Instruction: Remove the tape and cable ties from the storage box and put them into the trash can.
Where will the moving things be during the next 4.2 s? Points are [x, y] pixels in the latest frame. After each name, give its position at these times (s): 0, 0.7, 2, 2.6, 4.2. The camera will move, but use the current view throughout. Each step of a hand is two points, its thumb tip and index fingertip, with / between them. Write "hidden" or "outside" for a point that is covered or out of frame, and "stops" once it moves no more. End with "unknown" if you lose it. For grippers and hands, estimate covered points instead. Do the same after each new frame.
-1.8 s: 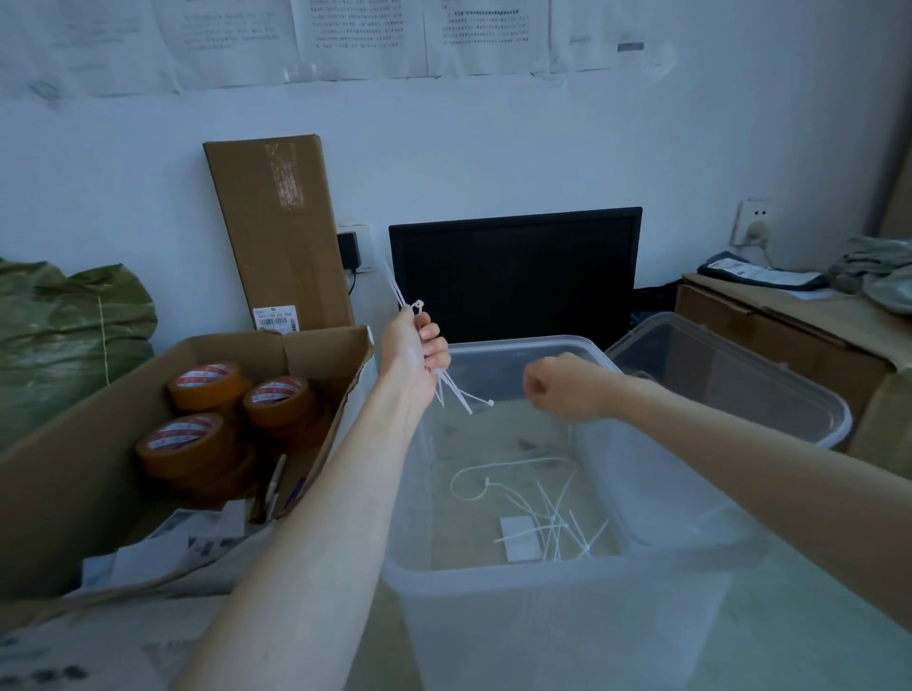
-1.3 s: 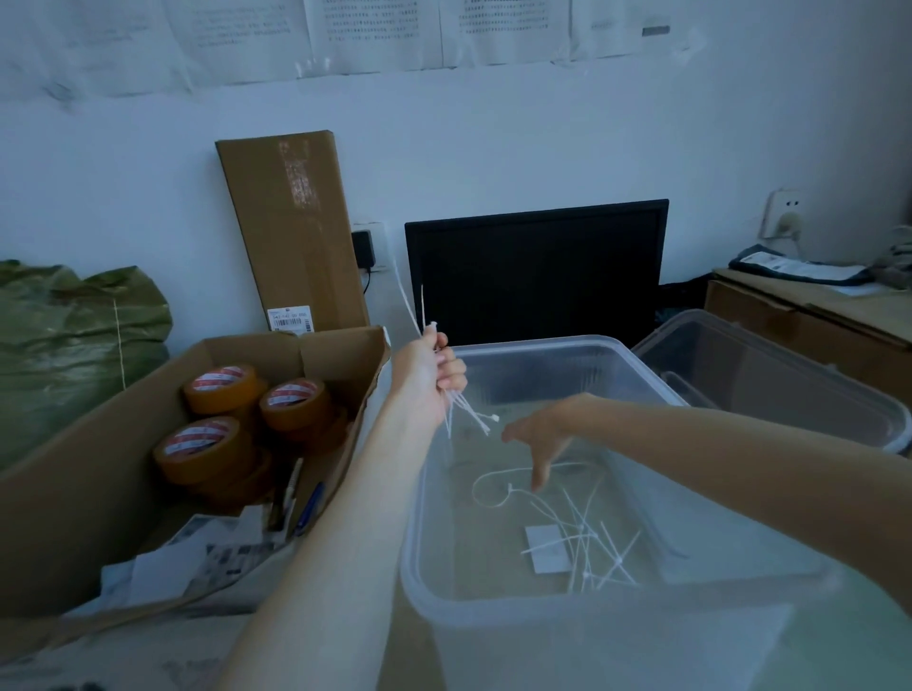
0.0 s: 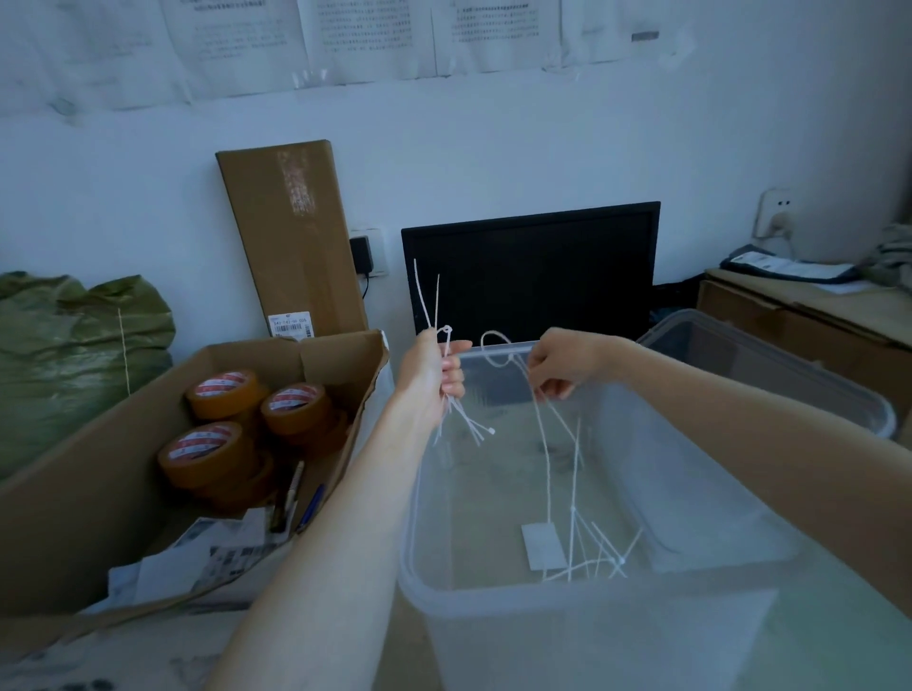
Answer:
bunch of white cable ties: [443, 368] [477, 346] [416, 365] [468, 383] [478, 359]
long looped white cable tie: [530, 378] [525, 373] [497, 400] [525, 393] hidden
left hand: [432, 334]/[469, 350] [507, 325]/[518, 344] [398, 326]/[413, 345] [485, 347]/[482, 373] [501, 333]/[500, 387]
right hand: [536, 381]/[538, 391] [527, 381]/[529, 394] [544, 401]/[565, 421] [576, 320]/[574, 339] unknown

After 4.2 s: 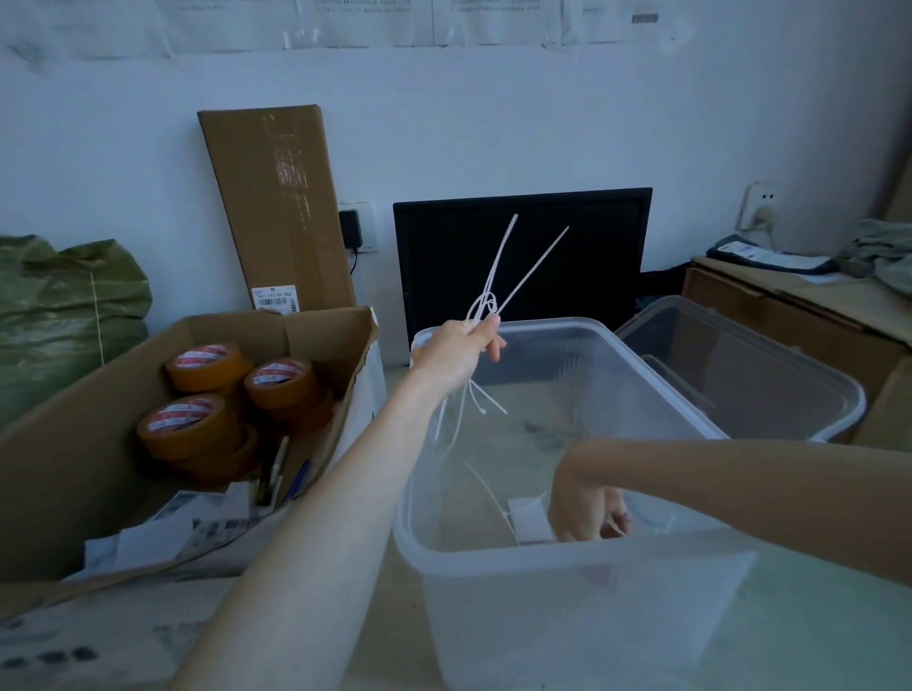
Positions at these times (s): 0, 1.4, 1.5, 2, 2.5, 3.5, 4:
bunch of white cable ties: [473, 335] [492, 344] [495, 344] [497, 346] [460, 325] [440, 326] [440, 326]
white cable tie: [493, 497] [493, 497] [493, 497] [493, 497] [493, 497] [493, 497] [531, 508]
left hand: [497, 310]/[494, 363] [516, 335]/[501, 378] [513, 336]/[496, 376] [513, 339]/[510, 375] [483, 315]/[480, 337] [449, 319]/[464, 331] [451, 319]/[463, 331]

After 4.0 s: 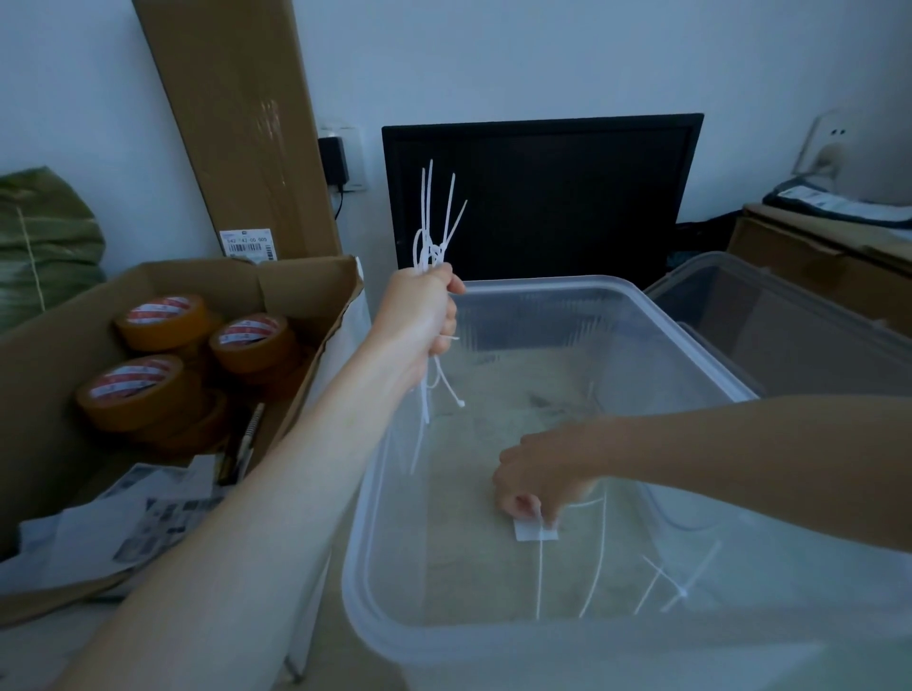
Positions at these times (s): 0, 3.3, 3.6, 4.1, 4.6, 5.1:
bunch of white cable ties: [430, 282] [448, 307] [436, 288] [444, 274] [443, 275] [392, 278]
crossed white cable tie: [681, 588] [648, 500] [523, 362] [531, 289] [521, 296] [481, 266]
left hand: [444, 274]/[459, 289] [463, 289]/[464, 302] [471, 276]/[466, 288] [502, 263]/[498, 270] [496, 263]/[505, 272] [425, 239]/[429, 256]
right hand: [549, 522]/[530, 514] [556, 544]/[591, 542] [542, 379]/[553, 406] [538, 299]/[535, 343] [525, 309]/[531, 360] [548, 282]/[549, 323]

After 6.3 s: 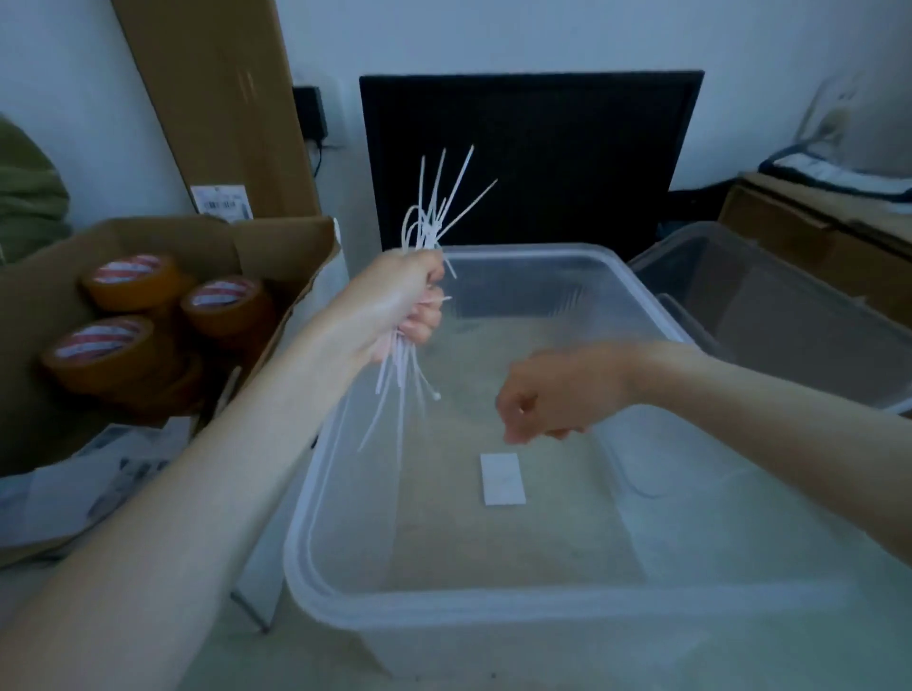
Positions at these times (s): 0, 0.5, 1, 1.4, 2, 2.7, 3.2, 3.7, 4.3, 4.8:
bunch of white cable ties: [418, 278] [430, 298] [424, 292] [390, 256] [444, 263] [410, 269] [420, 286] [487, 275] [486, 262] [449, 244]
linked white cable ties: hidden [533, 632] [541, 619] [522, 366] [481, 325] [460, 333] hidden hidden hidden hidden
left hand: [440, 273]/[429, 276] [447, 281]/[433, 293] [441, 277]/[428, 295] [424, 245]/[419, 263] [483, 267]/[482, 300] [434, 243]/[421, 279] [469, 278]/[439, 294] [480, 255]/[468, 263] [487, 281]/[462, 301] [425, 160]/[441, 179]
right hand: [503, 435]/[533, 439] [595, 600]/[575, 584] [602, 620]/[613, 601] [544, 403]/[543, 406] [492, 354]/[486, 374] [487, 349]/[526, 360] [568, 274]/[534, 192] [501, 309]/[520, 323] [532, 279]/[556, 323] [485, 292]/[498, 337]

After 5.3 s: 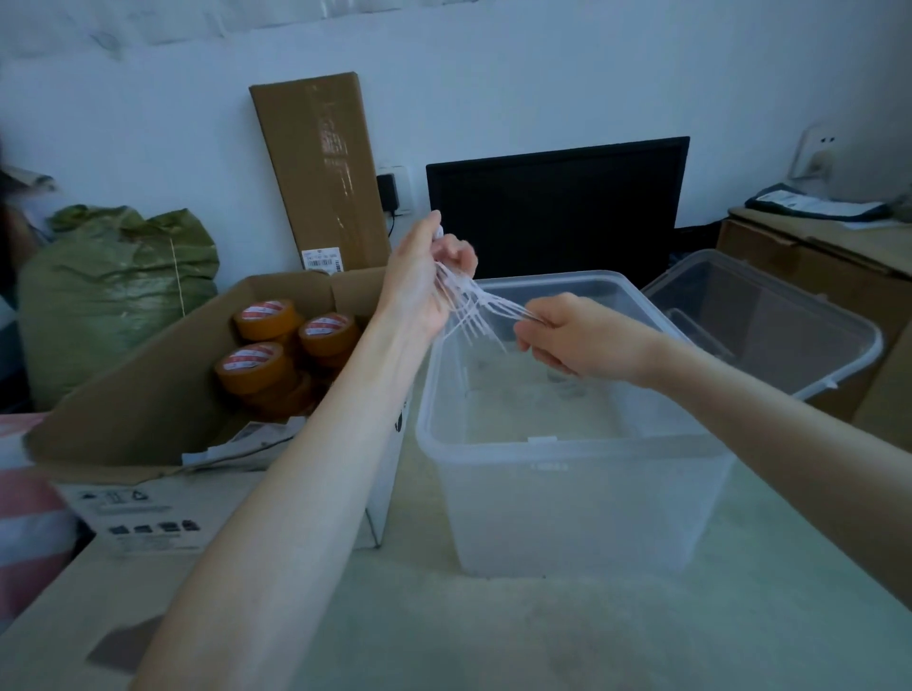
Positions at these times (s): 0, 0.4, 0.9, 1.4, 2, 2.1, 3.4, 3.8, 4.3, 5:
bunch of white cable ties: [463, 292] [467, 357] [506, 529] outside outside outside outside outside outside outside
left hand: [445, 216]/[444, 233] [453, 249]/[464, 263] [480, 385]/[492, 427] [675, 627]/[689, 683] outside outside outside outside outside outside
right hand: [520, 327]/[528, 352] [558, 349]/[536, 369] [608, 547]/[606, 582] outside outside outside outside outside outside outside

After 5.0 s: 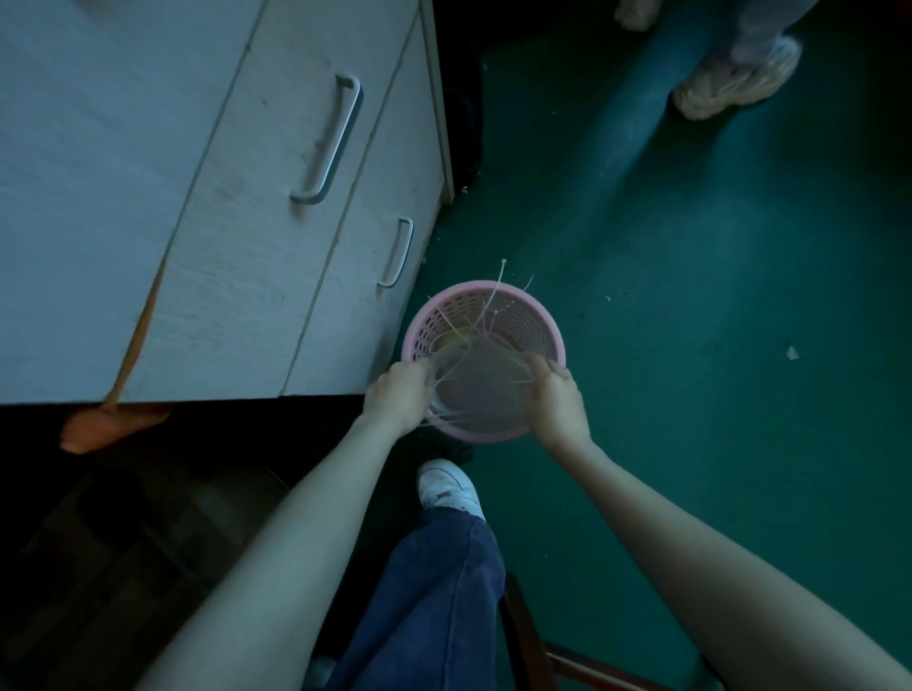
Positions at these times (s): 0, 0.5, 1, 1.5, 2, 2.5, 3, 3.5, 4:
bent white cable tie: hidden [431, 447] [431, 447] [431, 447] [431, 447] [431, 447] [437, 447] [414, 469] [453, 500]
left hand: [427, 379]/[426, 378] [401, 398]/[407, 388] [369, 430]/[379, 428] [366, 447]/[378, 448] [391, 457]/[387, 450] [427, 434]/[406, 429] [434, 417]/[423, 426] [412, 437]/[408, 438] [414, 399]/[382, 367]
right hand: [542, 391]/[523, 351] [549, 406]/[540, 384] [529, 444]/[517, 438] [523, 484]/[512, 483] [529, 492]/[525, 494] [504, 497]/[499, 499] [496, 494]/[491, 495] [495, 497]/[491, 498] [521, 466]/[515, 472]

